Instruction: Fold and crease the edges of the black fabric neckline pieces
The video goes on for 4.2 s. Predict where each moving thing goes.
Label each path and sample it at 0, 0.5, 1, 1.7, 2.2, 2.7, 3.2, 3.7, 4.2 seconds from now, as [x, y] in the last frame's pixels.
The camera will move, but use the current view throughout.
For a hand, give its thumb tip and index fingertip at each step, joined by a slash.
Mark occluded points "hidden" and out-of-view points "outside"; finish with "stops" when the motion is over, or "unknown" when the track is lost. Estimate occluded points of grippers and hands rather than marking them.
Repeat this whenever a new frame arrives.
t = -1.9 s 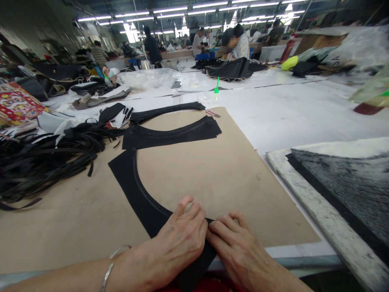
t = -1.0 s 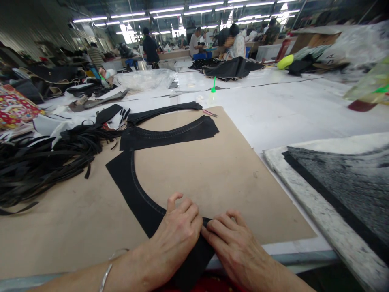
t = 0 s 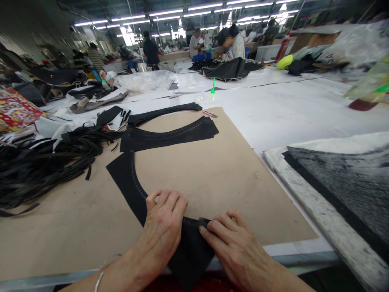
curved black fabric neckline piece: [145, 214] [149, 222] [149, 222] [146, 222] [145, 219] [151, 220] stops
left hand: [181, 210]/[190, 214] [185, 246]/[197, 233] [186, 246]/[196, 230] [184, 245]/[195, 231] [183, 235]/[195, 229] [190, 224]/[201, 227] [192, 222]/[203, 229] [192, 227]/[202, 233] [191, 234]/[205, 227]
right hand: [213, 241]/[200, 234] [204, 229]/[198, 227] [200, 224]/[200, 232] [203, 214]/[200, 216] [205, 229]/[201, 228] [208, 227]/[201, 229] [210, 225]/[203, 228] [210, 225]/[205, 233] [212, 227]/[205, 232]

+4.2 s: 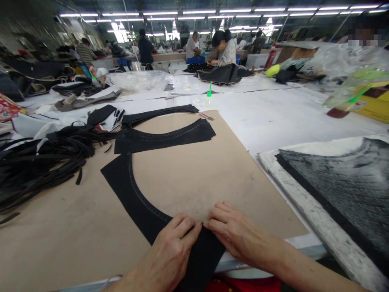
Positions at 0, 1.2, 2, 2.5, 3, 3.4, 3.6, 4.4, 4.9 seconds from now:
left hand: [194, 237]/[207, 229] [189, 241]/[207, 229] [188, 241]/[207, 229] [191, 240]/[207, 230] [188, 242]/[206, 229] [200, 233]/[210, 227] [201, 232]/[214, 228] [207, 223]/[210, 227] [209, 221]/[209, 229]
right hand: [214, 229]/[207, 234] [220, 239]/[204, 231] [232, 243]/[206, 229] [240, 240]/[213, 228] [228, 231]/[214, 228] [220, 239]/[214, 226] [219, 237]/[215, 233] [211, 226]/[213, 233] [210, 228]/[211, 235]

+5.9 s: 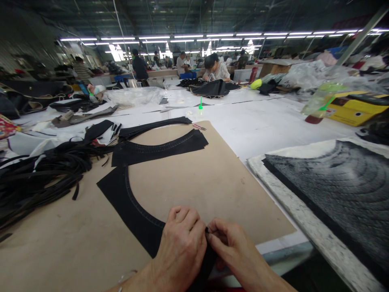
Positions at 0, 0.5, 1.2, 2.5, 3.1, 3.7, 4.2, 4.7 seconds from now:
curved black fabric neckline piece: [150, 231] [150, 230] [160, 235] stops
left hand: [201, 227]/[204, 236] [203, 226]/[208, 226] [208, 258]/[215, 242] [211, 256]/[216, 236] [213, 264]/[216, 241] [203, 261]/[209, 243] [203, 262]/[210, 241] [203, 259]/[209, 240]
right hand: [206, 234]/[207, 244] [205, 238]/[207, 243] [218, 235]/[222, 245] [217, 225]/[218, 234] [215, 229]/[208, 227] [210, 231]/[210, 239] [208, 227]/[211, 236] [208, 213]/[209, 221]

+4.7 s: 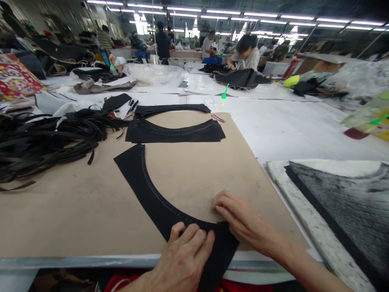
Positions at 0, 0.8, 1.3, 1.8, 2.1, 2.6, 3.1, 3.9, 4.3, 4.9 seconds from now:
left hand: [207, 249]/[216, 233] [206, 248]/[217, 234] [209, 248]/[218, 235] [206, 244]/[216, 242] [204, 228]/[214, 230] [207, 223]/[209, 232] [208, 223]/[217, 224] [205, 226]/[217, 232] [204, 225]/[219, 233] [208, 228]/[222, 234]
right hand: [219, 208]/[218, 215] [218, 219]/[216, 226] [227, 210]/[217, 210] [233, 238]/[215, 228] [232, 240]/[215, 229] [233, 239]/[216, 232] [233, 242]/[217, 234] [225, 231]/[223, 231] stops

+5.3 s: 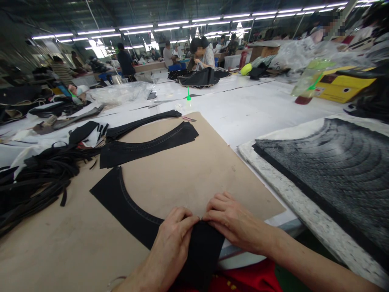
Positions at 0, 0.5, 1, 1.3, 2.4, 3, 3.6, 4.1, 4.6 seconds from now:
left hand: [191, 223]/[205, 220] [190, 226]/[205, 224] [192, 230]/[209, 224] [193, 231]/[210, 223] [194, 235]/[210, 223] [193, 235]/[211, 223] [195, 234]/[212, 223] [195, 234]/[212, 224] [192, 238]/[212, 224]
right hand: [210, 222]/[204, 225] [211, 223]/[204, 226] [212, 226]/[205, 228] [214, 227]/[208, 230] [225, 225]/[209, 228] [226, 223]/[208, 227] [230, 224]/[211, 230] stops

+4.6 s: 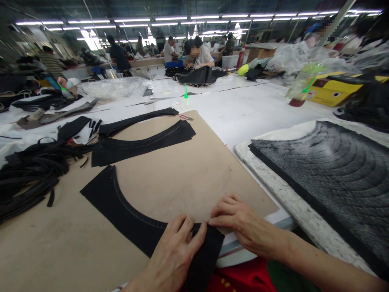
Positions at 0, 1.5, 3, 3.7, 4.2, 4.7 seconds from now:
curved black fabric neckline piece: [145, 234] [140, 234] [142, 233] [140, 235] [132, 236] [156, 182]
left hand: [188, 238]/[208, 224] [180, 242]/[192, 225] [181, 247]/[192, 229] [180, 238]/[186, 228] [179, 231]/[182, 233] [116, 188]/[122, 184]
right hand: [227, 226]/[207, 230] [230, 234]/[200, 228] [209, 239]/[187, 231] [195, 229]/[194, 234] [190, 226]/[194, 235] [208, 152]/[210, 160]

